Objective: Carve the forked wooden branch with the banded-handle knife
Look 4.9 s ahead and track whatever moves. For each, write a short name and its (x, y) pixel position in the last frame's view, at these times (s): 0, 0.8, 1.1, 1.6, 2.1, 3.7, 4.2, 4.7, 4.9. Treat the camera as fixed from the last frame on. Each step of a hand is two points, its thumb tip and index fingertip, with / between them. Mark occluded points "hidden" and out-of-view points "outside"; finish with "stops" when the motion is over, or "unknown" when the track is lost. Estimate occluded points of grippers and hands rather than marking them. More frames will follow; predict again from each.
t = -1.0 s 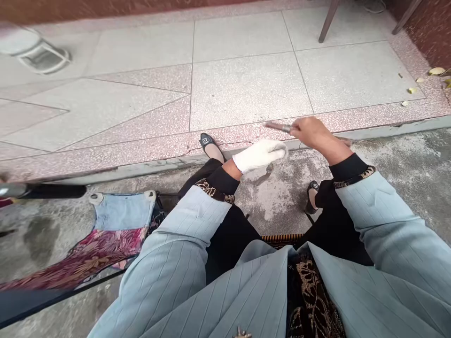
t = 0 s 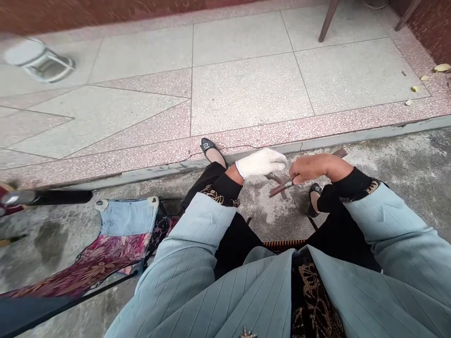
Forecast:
straight dark wooden stick with wire band: (290, 183) (303, 158) (291, 145) (284, 130) (309, 102) (276, 149) (288, 123) (324, 88) (311, 90)
forked wooden branch with wire band: (275, 177) (278, 171) (276, 171) (289, 160) (285, 155) (282, 177) (291, 172) (294, 177) (295, 179)
left hand: (283, 168)/(282, 171) (282, 159)/(281, 162) (284, 157)/(284, 159) (284, 171)/(290, 158) (293, 165)/(287, 150) (275, 171)/(276, 164) (281, 181)/(292, 160) unknown
right hand: (296, 182)/(302, 183) (307, 157)/(308, 159) (295, 154)/(286, 151) (283, 140)/(281, 139) (310, 109)/(307, 116) (280, 157)/(282, 156) (289, 129)/(287, 134) (322, 100)/(310, 96) (311, 101)/(309, 102)

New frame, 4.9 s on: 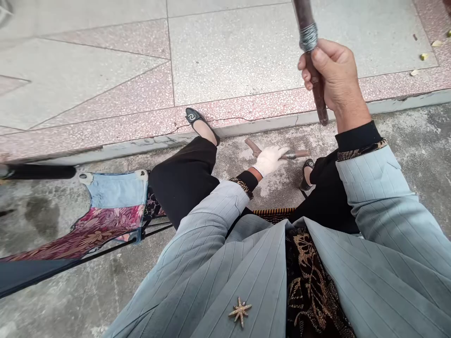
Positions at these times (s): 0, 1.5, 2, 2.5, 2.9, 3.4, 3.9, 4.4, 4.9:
straight dark wooden stick with wire band: (309, 38) (282, 86) (283, 91) (288, 103) (291, 111) (285, 85) (283, 126) (291, 121) (274, 97)
forked wooden branch with wire band: (288, 155) hidden (269, 125) (262, 152) (270, 159) (265, 142) (260, 152) (268, 136) (278, 141)
right hand: (308, 52)/(306, 56) (290, 93)/(278, 99) (284, 95)/(288, 103) unknown

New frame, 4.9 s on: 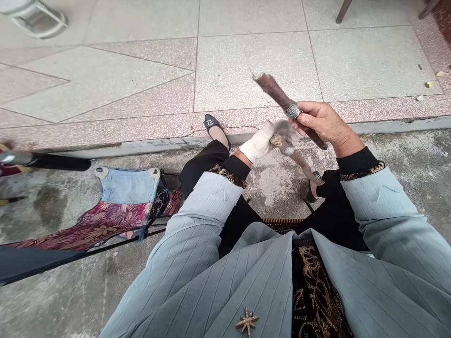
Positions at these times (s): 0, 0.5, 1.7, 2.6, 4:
straight dark wooden stick with wire band: (293, 111) (294, 99) (323, 69) (369, 46) (424, 63)
forked wooden branch with wire band: (290, 151) (284, 137) (266, 127) (285, 147) (283, 149)
left hand: (277, 117)/(294, 130) (299, 149)/(292, 124) (253, 103)/(265, 105) (293, 158)/(295, 139) (283, 160)/(286, 141)
right hand: (294, 115)/(292, 121) (300, 108)/(282, 110) (327, 79)/(310, 78) (370, 60)/(358, 51) (423, 63)/(417, 65)

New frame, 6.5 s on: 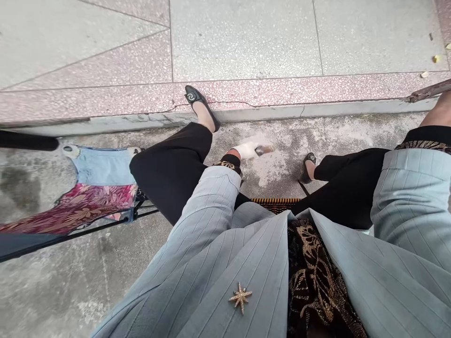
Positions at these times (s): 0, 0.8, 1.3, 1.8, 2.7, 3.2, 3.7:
straight dark wooden stick with wire band: hidden hidden (335, 24) (296, 137) (333, 51) (327, 80) hidden
forked wooden branch with wire band: hidden hidden (257, 135) (261, 141) (263, 143) (257, 148) (251, 154)

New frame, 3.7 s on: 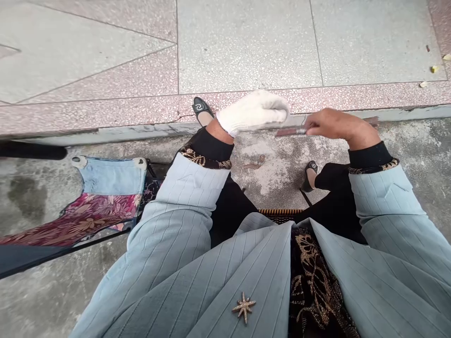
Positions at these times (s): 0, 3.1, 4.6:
straight dark wooden stick with wire band: hidden (313, 98) (320, 111)
forked wooden branch with wire band: (254, 165) hidden (266, 183)

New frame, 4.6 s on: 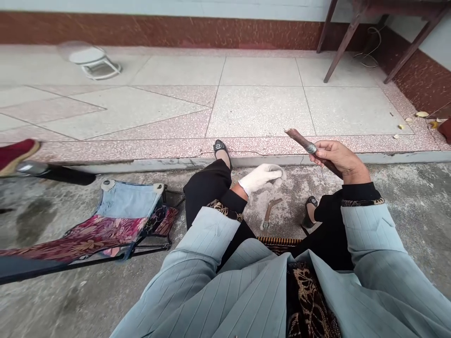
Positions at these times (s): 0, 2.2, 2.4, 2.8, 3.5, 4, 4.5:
straight dark wooden stick with wire band: (311, 148) (286, 175) (289, 167) (292, 180) (286, 198) (287, 198) hidden
forked wooden branch with wire band: (269, 209) (266, 203) (268, 205) (267, 203) (267, 197) (264, 200) (271, 198)
left hand: (285, 174)/(284, 180) (286, 187)/(284, 190) (284, 186)/(282, 192) (277, 188)/(275, 191) (276, 179)/(273, 182) (279, 182)/(279, 183) (280, 183)/(277, 186)
right hand: (313, 154)/(313, 155) (290, 182)/(291, 185) (290, 171)/(292, 174) (293, 183)/(295, 186) (290, 200)/(296, 202) (289, 198)/(296, 201) unknown

